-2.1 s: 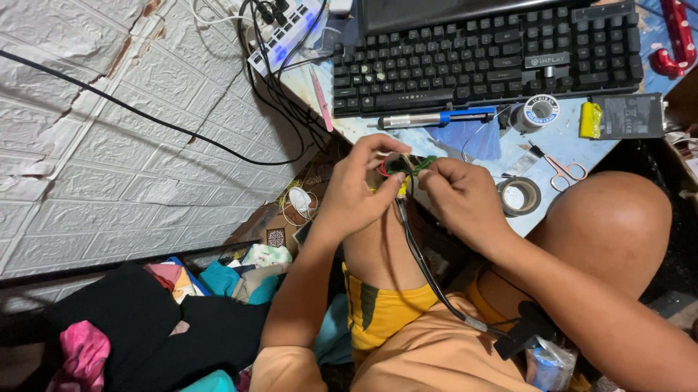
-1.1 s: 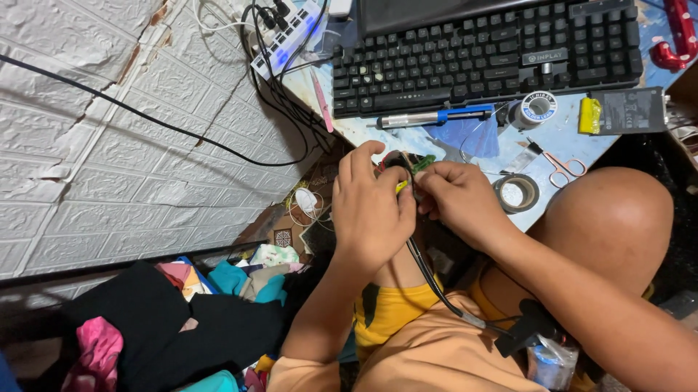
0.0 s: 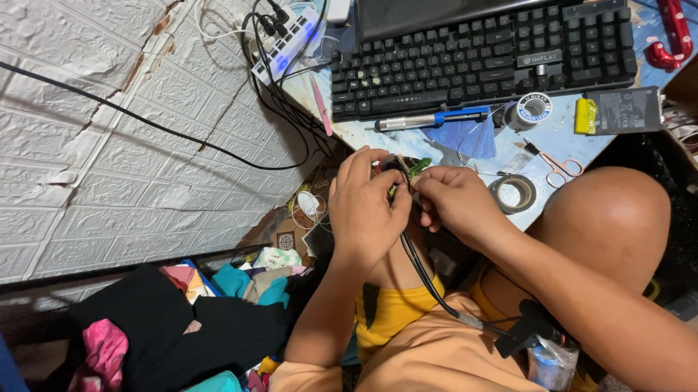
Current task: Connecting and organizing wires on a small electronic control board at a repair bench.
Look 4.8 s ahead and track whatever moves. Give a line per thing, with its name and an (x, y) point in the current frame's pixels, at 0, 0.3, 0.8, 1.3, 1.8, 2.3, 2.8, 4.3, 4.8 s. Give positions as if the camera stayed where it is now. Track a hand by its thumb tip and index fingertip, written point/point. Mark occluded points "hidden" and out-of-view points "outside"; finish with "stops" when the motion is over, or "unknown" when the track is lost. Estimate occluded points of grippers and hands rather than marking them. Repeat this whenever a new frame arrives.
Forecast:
right hand: (417, 184)/(410, 194) (417, 182)/(409, 193) (423, 182)/(415, 196) (423, 186)/(419, 179) (424, 186)/(419, 181) (421, 184)/(416, 180) (420, 184)/(420, 181) stops

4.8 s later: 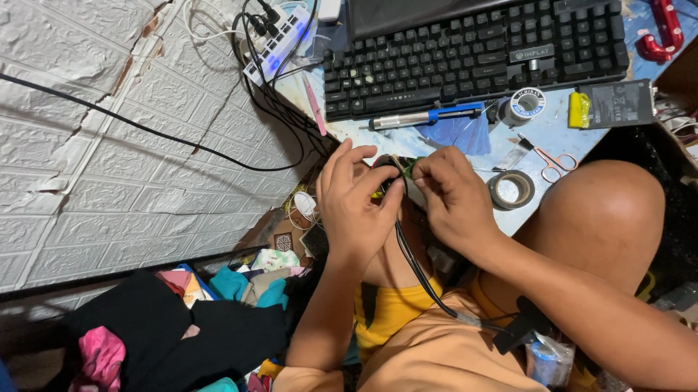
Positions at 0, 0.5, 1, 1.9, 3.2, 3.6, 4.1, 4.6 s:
left hand: (398, 182)/(395, 177) (406, 171)/(406, 168) (409, 169)/(408, 164) (406, 173)/(403, 168) (401, 172)/(404, 163) (400, 180)/(403, 137) (409, 173)/(409, 150) (405, 172)/(405, 154)
right hand: (425, 175)/(419, 180) (426, 170)/(422, 178) (427, 166)/(424, 172) (421, 165)/(426, 163) (416, 175)/(420, 185) (423, 170)/(423, 180) (426, 163)/(425, 174) (422, 162)/(421, 169)

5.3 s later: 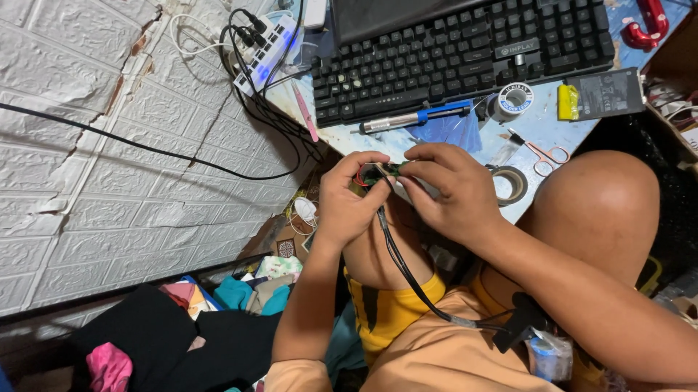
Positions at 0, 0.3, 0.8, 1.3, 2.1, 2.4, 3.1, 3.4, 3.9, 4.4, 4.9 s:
left hand: (391, 178)/(388, 157) (377, 178)/(368, 149) (392, 187)/(387, 184) stops

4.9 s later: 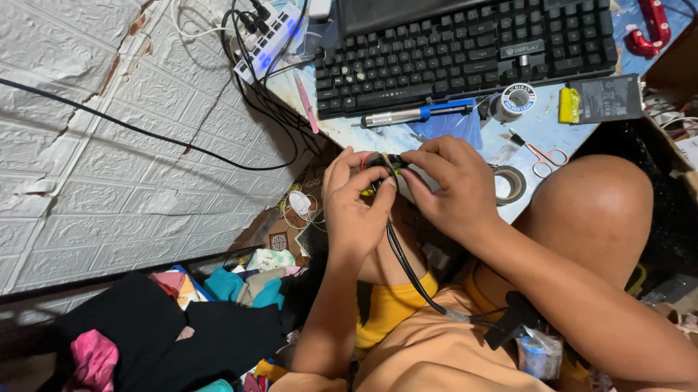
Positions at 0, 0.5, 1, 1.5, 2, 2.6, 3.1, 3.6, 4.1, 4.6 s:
small green circuit board with yellow tape and attached wires: (385, 164) (385, 164) (379, 164) (382, 165) (385, 168) (388, 167) (397, 162) (400, 160) (396, 160) (391, 161)
left hand: (391, 184)/(387, 180) (389, 181)/(388, 179) (387, 184)/(385, 180) (392, 188)/(386, 184) (395, 187)/(384, 186) (395, 174)/(401, 149) (402, 169)/(420, 146) (404, 171)/(421, 146) (403, 168)/(415, 146) (395, 168)/(405, 146)
right hand: (411, 167)/(406, 157) (405, 165)/(404, 162) (398, 164)/(400, 164) (403, 172)/(400, 166) (429, 152)/(427, 150) (416, 141)/(416, 120) (423, 132)/(417, 126) (425, 129)/(419, 128) (424, 130)/(416, 122) (425, 160)/(416, 155)

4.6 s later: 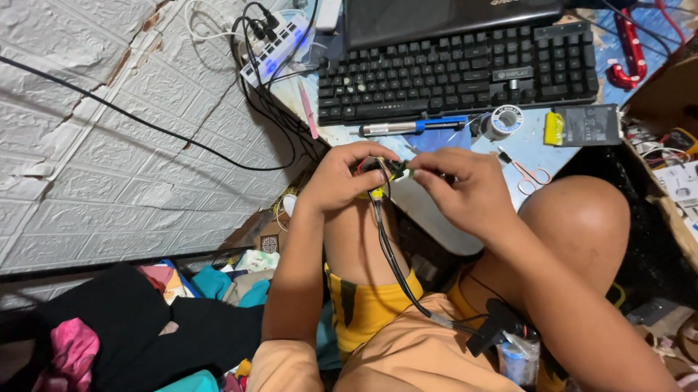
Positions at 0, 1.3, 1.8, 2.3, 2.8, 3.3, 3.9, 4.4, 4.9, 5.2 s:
left hand: (387, 176)/(398, 155) (356, 206)/(343, 196) (359, 201)/(361, 198) (359, 204)/(362, 202) (360, 203)/(362, 199) (356, 203)/(356, 201) (388, 221)/(381, 223) (389, 222)/(380, 239) (390, 200)/(393, 198) (388, 186)/(391, 207)
right hand: (416, 169)/(407, 164) (405, 193)/(405, 192) (400, 194)/(401, 198) (393, 194)/(393, 198) (396, 192)/(398, 201) (396, 193)/(400, 199) (396, 196)/(397, 201) (396, 194)/(397, 199) (406, 196)/(402, 202) (388, 201)/(383, 204)

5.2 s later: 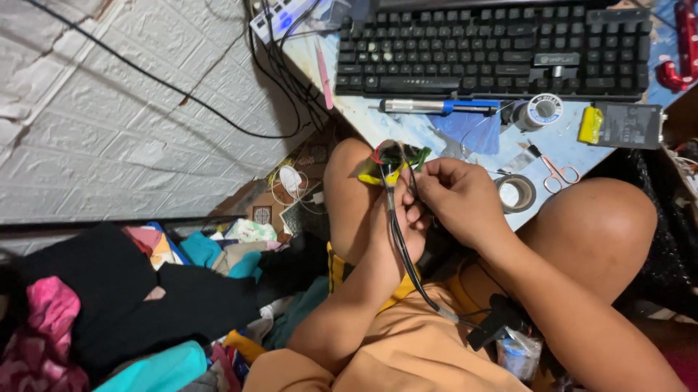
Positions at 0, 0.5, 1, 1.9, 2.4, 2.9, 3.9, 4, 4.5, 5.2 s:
left hand: (406, 167)/(406, 190) (403, 165)/(403, 187) (402, 169)/(405, 189) (404, 175)/(408, 187) (405, 182)/(406, 187) (404, 186)/(407, 190) (401, 181)/(403, 195) (409, 179)/(406, 192) (367, 222)/(373, 215) (347, 185)/(343, 170)
right hand: (408, 184)/(401, 187) (418, 179)/(414, 178) (412, 181)/(408, 180) (410, 183)/(410, 183) (406, 184)/(404, 181) (425, 170)/(414, 175) (412, 176)/(405, 179) (412, 177)/(406, 179) stops

